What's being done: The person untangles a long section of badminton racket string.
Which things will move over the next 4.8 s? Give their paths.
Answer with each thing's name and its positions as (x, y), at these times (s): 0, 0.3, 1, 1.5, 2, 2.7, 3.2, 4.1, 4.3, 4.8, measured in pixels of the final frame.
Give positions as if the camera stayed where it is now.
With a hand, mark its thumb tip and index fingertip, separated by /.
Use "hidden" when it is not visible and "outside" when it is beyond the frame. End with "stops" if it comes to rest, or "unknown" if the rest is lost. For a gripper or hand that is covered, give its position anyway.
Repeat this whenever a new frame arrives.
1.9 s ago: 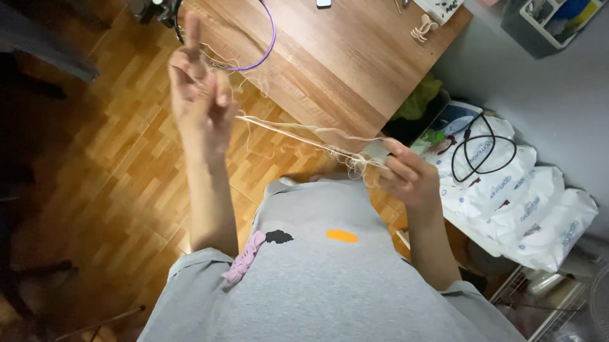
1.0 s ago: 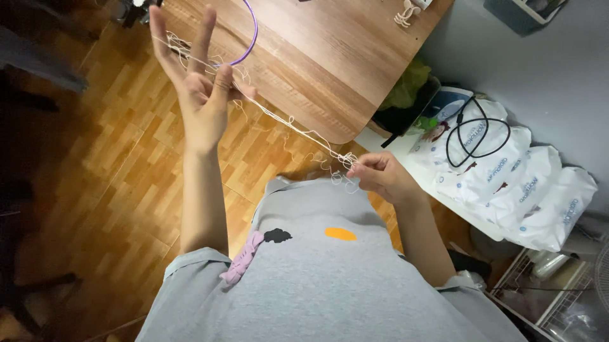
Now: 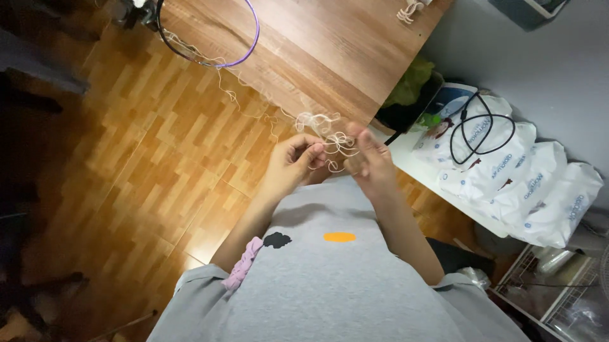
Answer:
white badminton string: (331, 141) (328, 135) (326, 133) (312, 136) (319, 143) (295, 136) (296, 129) (328, 118) (311, 111) (279, 118)
left hand: (320, 148)/(325, 147) (307, 145)/(316, 150) (320, 152)/(326, 152) (325, 168)/(327, 165) (309, 125)/(332, 138) (252, 105)/(259, 121) (246, 100)/(256, 78) (306, 105)/(315, 105) (290, 100)/(299, 100) (236, 104)/(246, 105)
right hand: (368, 134)/(353, 129) (354, 136)/(349, 137) (357, 159)/(371, 159) (336, 147)/(321, 151) (335, 157)/(326, 161) (432, 168)/(425, 174) (404, 162)/(401, 163) (436, 136)/(431, 129) (428, 122)/(414, 126) (428, 107)/(413, 96)

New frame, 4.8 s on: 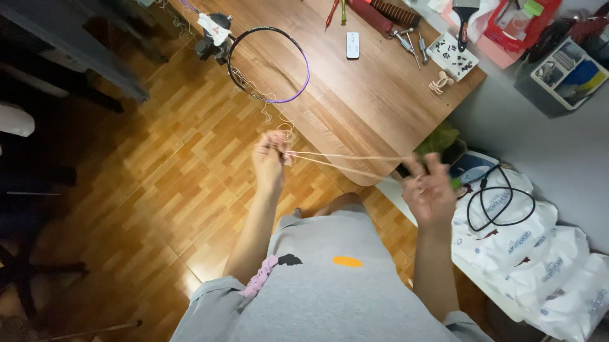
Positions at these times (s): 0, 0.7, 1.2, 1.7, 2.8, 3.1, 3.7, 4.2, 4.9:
white badminton string: (309, 155) (286, 161) (267, 158) (262, 156) (254, 153) (252, 147) (246, 157) (238, 153) (266, 152)
left hand: (273, 135)/(282, 137) (265, 136)/(267, 135) (230, 119)/(241, 119) (227, 118)/(237, 118) (186, 123)/(193, 120) (180, 122)/(191, 118) (165, 128)/(173, 126) (160, 125)/(167, 125) (227, 118)/(237, 108)
right hand: (449, 173)/(436, 160) (483, 169)/(470, 148) (462, 193)/(448, 188) (506, 194)/(510, 196) (446, 182)/(452, 178) (450, 181)/(457, 177) (430, 188)/(431, 182) (416, 198)/(418, 192) (442, 189)/(447, 182)

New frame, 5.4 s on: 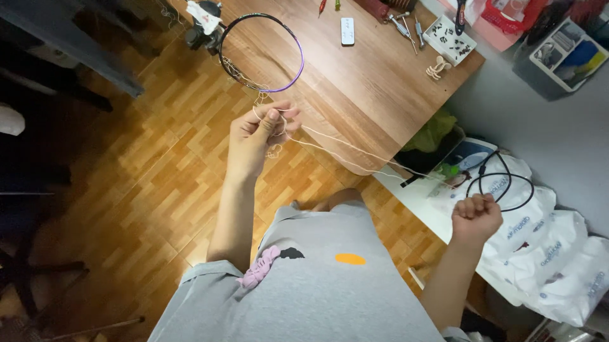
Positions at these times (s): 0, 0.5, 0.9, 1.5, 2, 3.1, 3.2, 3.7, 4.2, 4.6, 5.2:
white badminton string: (300, 133) (332, 131) (332, 153) (345, 155) (343, 154) (328, 158) (326, 156) (342, 149) (311, 144) (325, 154) (331, 159)
left hand: (274, 110)/(286, 103) (304, 122)/(313, 114) (330, 141)/(343, 136) (333, 146)/(344, 135) (337, 153)/(341, 139) (338, 159)/(343, 148) (339, 163)/(345, 152) (326, 157)/(331, 150) (294, 124)/(298, 102) (323, 145)/(336, 131) (326, 171)/(337, 154)
right hand: (487, 198)/(487, 197) (465, 199)/(462, 199) (337, 167)/(354, 145) (356, 151)/(358, 144) (352, 153)/(358, 151) (348, 159)/(349, 158) (350, 161)/(353, 160) (383, 150)/(373, 154) (404, 128)/(393, 128) (364, 129)/(344, 132) (358, 95)/(355, 96)

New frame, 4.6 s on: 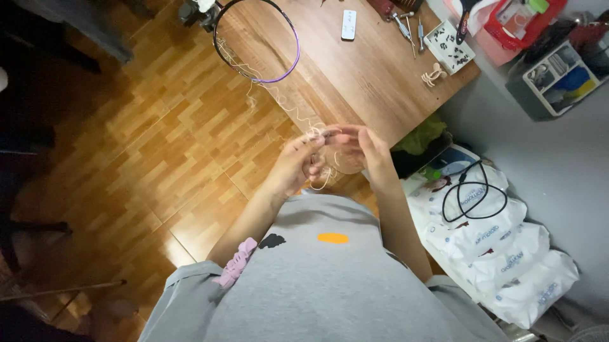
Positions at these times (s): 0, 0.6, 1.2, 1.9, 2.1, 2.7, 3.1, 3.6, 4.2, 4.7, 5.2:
white badminton string: (322, 152) (327, 157) (325, 153) (330, 153) (334, 154) (344, 153) (350, 135) (328, 144) (330, 147) (323, 141) (316, 151)
left hand: (320, 143)/(335, 129) (320, 169)/(334, 153) (303, 185)/(309, 186) (304, 184)/(310, 188) (309, 185)/(311, 190) (314, 180)/(320, 185) (344, 161)/(345, 137) (333, 139)/(339, 139) (325, 139)/(327, 128) (325, 142)/(325, 135) (291, 142)/(299, 148)
right hand: (364, 131)/(343, 131) (362, 93)/(359, 95) (361, 60)/(362, 52) (371, 61)/(375, 52) (376, 64)/(379, 56) (391, 73)/(396, 62) (365, 79)/(365, 75) (342, 136)/(322, 127) (335, 136)/(331, 135) (330, 147)/(332, 148) (369, 129)/(358, 129)

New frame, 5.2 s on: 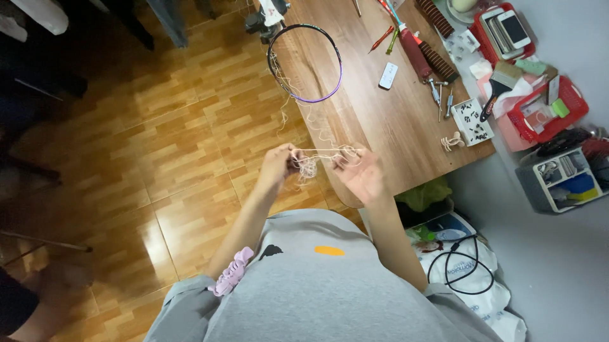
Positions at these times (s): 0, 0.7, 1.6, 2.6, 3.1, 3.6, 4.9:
white badminton string: (310, 161) (328, 185) (313, 163) (197, 127) (235, 109) (271, 93) (341, 152)
left hand: (290, 149)/(296, 157) (333, 162)/(342, 157) (235, 79)/(240, 66) (88, 30)/(86, 11) unknown
right hand: (363, 152)/(353, 150) (335, 174)/(334, 175) (363, 207)/(368, 222) outside unknown

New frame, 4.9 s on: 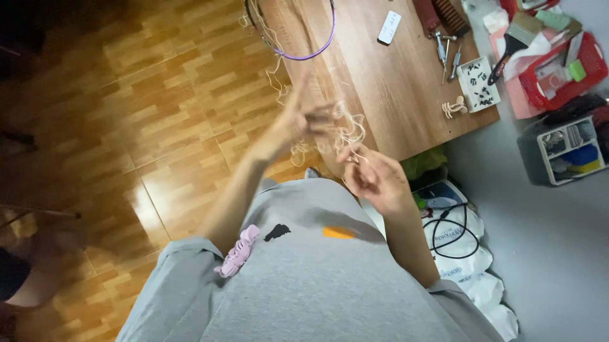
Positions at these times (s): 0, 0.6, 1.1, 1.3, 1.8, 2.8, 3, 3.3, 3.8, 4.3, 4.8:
white badminton string: (348, 135) (345, 149) (385, 156) (392, 151) (393, 159) (410, 151) (403, 146) (391, 149) (367, 147) (383, 143) (393, 156)
left hand: (303, 122)/(303, 69) (337, 157)/(354, 114) (297, 182)/(315, 187) (296, 187)/(305, 195) (297, 188)/(298, 190) (369, 130)/(403, 139) (369, 126)/(417, 121) (361, 111)/(407, 134) (347, 126)/(370, 149) (338, 115)/(351, 121) (304, 108)/(319, 105)
right hand: (376, 162)/(373, 183) (409, 169)/(405, 189) (494, 175)/(476, 184) (508, 176)/(489, 180) (537, 181)/(520, 177) (527, 167)/(496, 191) (520, 165)/(496, 185) (454, 164)/(428, 174) (374, 142)/(385, 137) (427, 132)/(412, 143) (501, 145)/(515, 125)

